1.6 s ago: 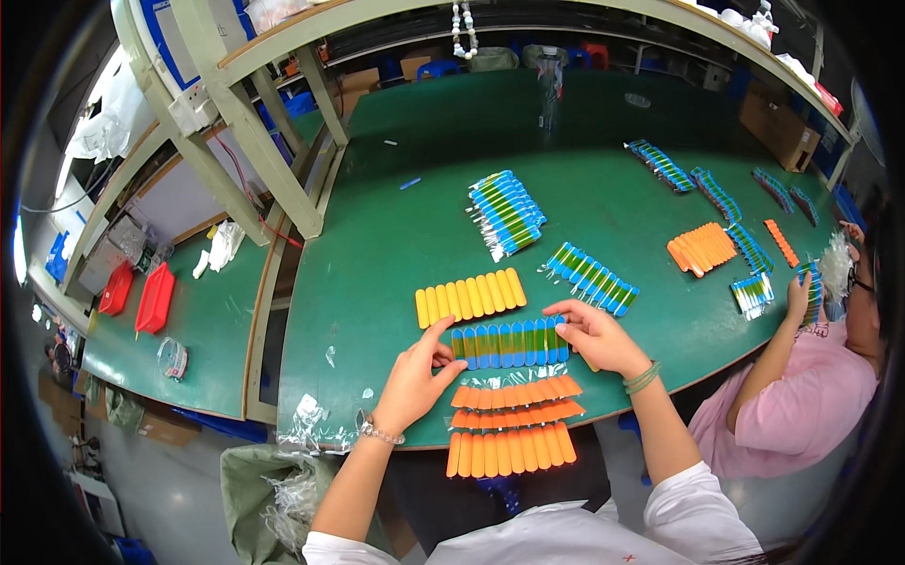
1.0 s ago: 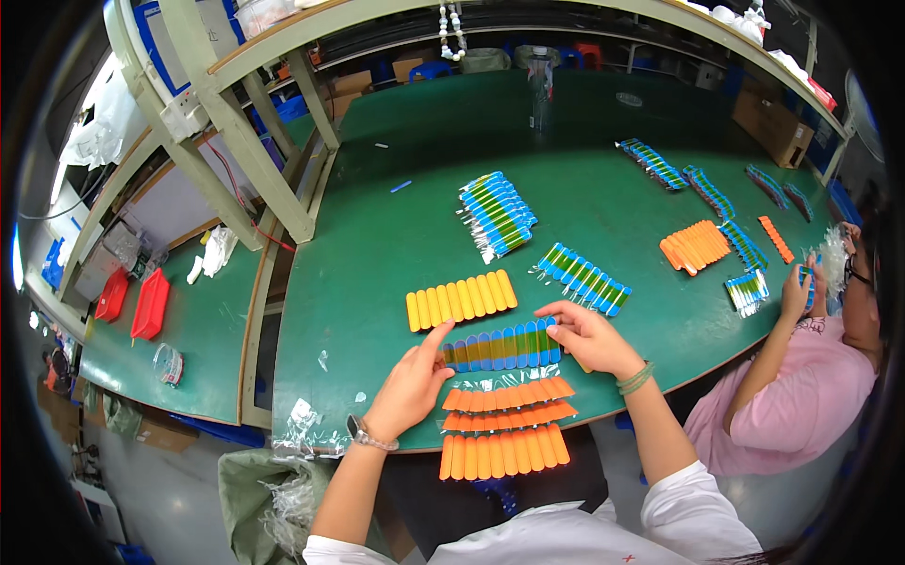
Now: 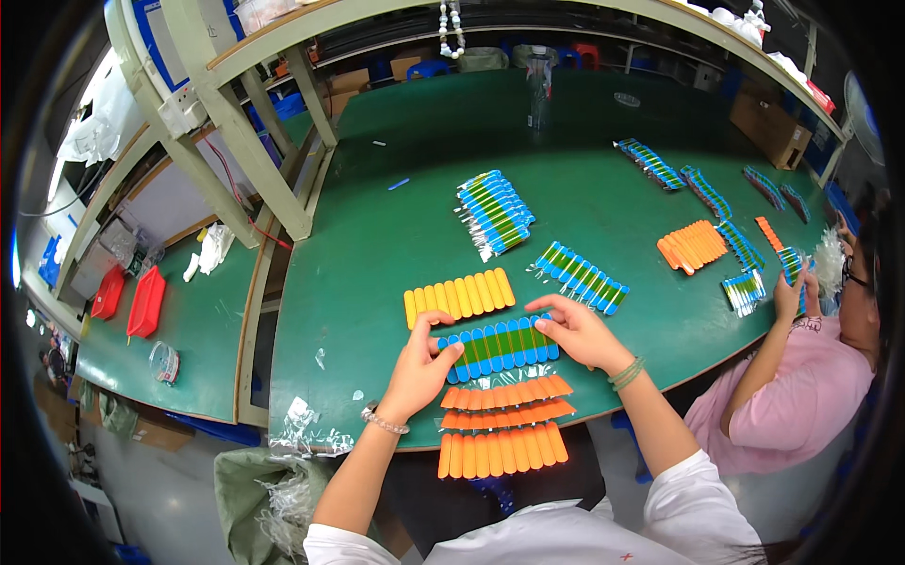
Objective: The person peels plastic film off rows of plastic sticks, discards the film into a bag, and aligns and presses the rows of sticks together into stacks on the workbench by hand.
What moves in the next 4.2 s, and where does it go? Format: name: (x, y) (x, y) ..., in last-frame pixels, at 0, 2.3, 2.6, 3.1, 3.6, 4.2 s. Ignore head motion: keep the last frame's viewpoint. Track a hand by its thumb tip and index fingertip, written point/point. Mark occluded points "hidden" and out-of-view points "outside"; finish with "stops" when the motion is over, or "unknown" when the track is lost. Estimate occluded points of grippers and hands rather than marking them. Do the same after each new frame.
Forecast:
row of blue and orange sticks: (498, 347) (465, 298) stops
single blue and orange stick: (587, 366) (587, 366) (587, 366) (568, 346) hidden hidden
clear plastic film strip: (503, 376) (503, 376) (543, 366) (524, 341) (252, 403) (319, 420)
left hand: (457, 343)/(452, 318) (420, 298)/(405, 262) (537, 371)/(533, 353) (518, 344)/(512, 344) (234, 400)/(236, 397) (345, 437)/(322, 420)
right hand: (538, 328)/(528, 317) (494, 275)/(497, 265) (568, 331)/(576, 308) (567, 345)/(558, 346) (468, 331)/(450, 340) (394, 365)/(405, 388)

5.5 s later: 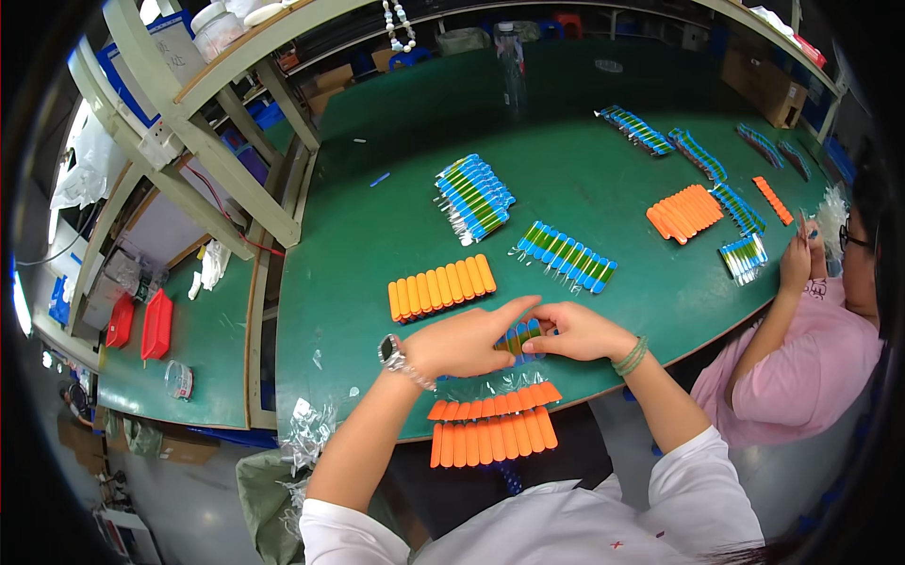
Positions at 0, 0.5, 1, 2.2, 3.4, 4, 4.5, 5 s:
row of blue and orange sticks: (512, 340) (516, 342) (519, 338) (487, 353) stops
single blue and orange stick: hidden hidden hidden hidden (562, 329) (563, 327) (561, 328) (545, 318)
left hand: (508, 358)/(530, 298) (522, 355)/(542, 300) (526, 346)/(542, 282) (493, 371)/(513, 321) (479, 378)/(496, 332) (467, 372)/(485, 336) (465, 373)/(478, 334) (481, 351)/(483, 335)
right hand: (524, 350)/(522, 330) (531, 365)/(525, 336) (531, 338)/(526, 323) (538, 345)/(519, 319) (537, 344)/(521, 324) (541, 340)/(525, 320) (540, 341)/(526, 322) (525, 331)/(518, 324)

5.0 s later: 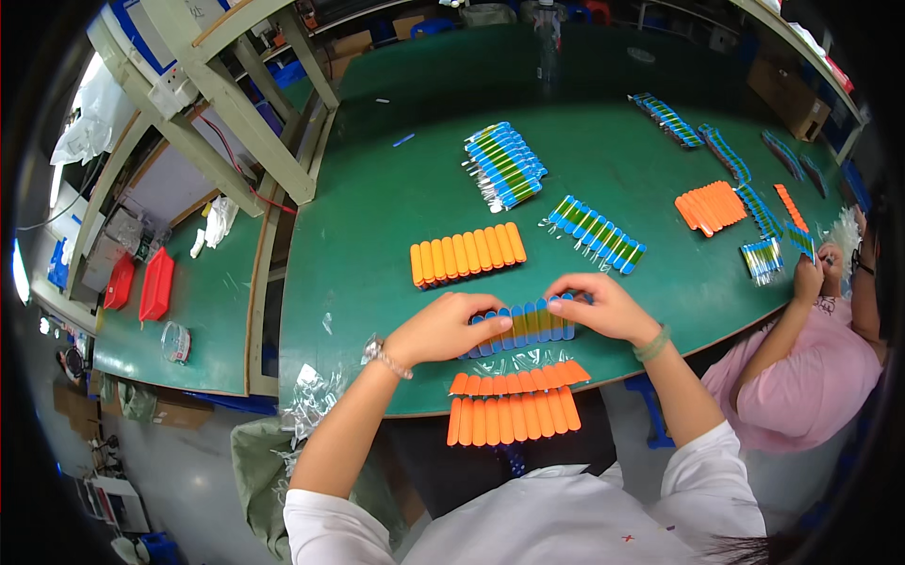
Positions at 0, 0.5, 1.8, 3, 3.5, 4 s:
row of blue and orange sticks: (518, 326) (510, 337) (497, 358) (464, 255) stops
clear plastic film strip: hidden (514, 332) (528, 330) (558, 328) (557, 329) (206, 307)
left hand: (505, 326)/(505, 309) (488, 330)/(486, 311) (431, 363)/(409, 331) (548, 360)/(548, 340) (542, 347)/(530, 336) (247, 310)/(246, 315)
right hand: (552, 307)/(544, 300) (528, 312)/(522, 306) (547, 351)/(558, 330) (509, 199)/(503, 207) (499, 210)/(496, 222) (500, 214)/(494, 224)

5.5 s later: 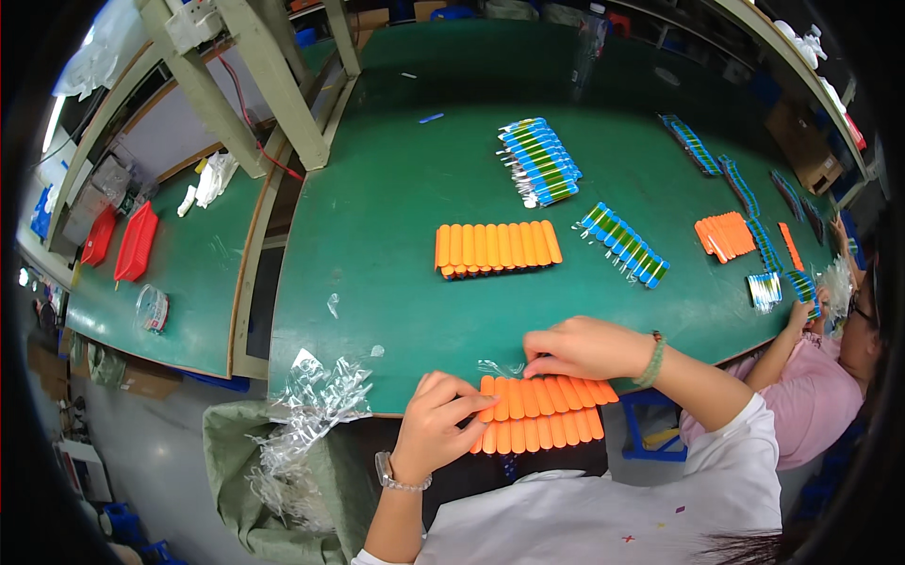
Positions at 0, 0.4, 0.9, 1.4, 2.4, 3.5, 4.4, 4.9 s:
row of blue and orange sticks: (544, 395) (548, 387) (548, 386) (543, 382) (559, 345) (558, 350) (530, 359) (545, 353)
single blue and orange stick: hidden hidden hidden hidden (601, 304) (600, 346) (602, 341) (609, 338)
left hand: (481, 413)/(494, 399) (492, 411)/(496, 390) (492, 402)/(490, 371) (485, 400)/(494, 376) (556, 336)/(568, 308) (571, 356)/(612, 295) (563, 375)/(595, 320) (549, 369)/(590, 302)
right hand: (529, 376)/(540, 361) (477, 371)/(488, 361) (582, 368)/(592, 360) (598, 362)/(608, 358) (599, 323)/(580, 320) (578, 358)/(582, 334) (583, 343)/(579, 341) (588, 337)/(584, 335)

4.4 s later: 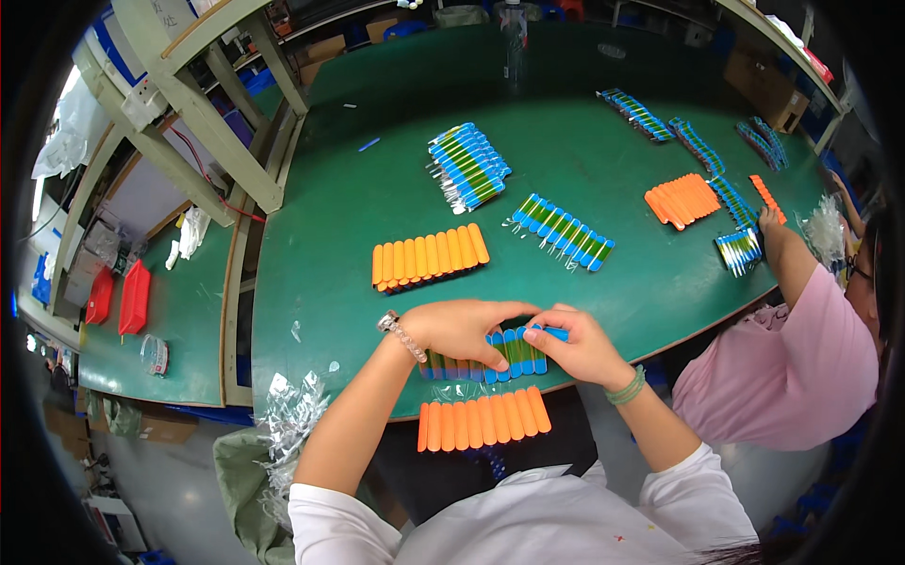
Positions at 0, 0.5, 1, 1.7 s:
left hand: (507, 371)/(539, 312) (496, 367)/(528, 295) (468, 375)/(495, 303) (462, 371)/(503, 318)

